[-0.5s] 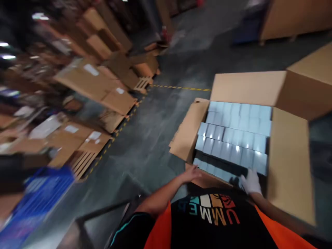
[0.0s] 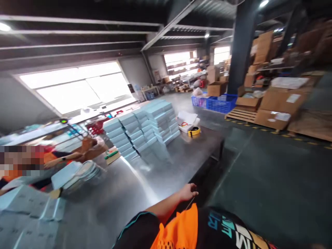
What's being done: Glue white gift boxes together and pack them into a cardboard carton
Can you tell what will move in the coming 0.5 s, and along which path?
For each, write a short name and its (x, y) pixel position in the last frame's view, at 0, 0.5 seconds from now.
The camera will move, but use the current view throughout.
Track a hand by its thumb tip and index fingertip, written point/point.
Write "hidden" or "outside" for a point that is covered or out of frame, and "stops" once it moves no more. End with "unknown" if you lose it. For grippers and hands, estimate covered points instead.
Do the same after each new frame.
left hand: (199, 195)/(199, 189) (155, 124)/(155, 122)

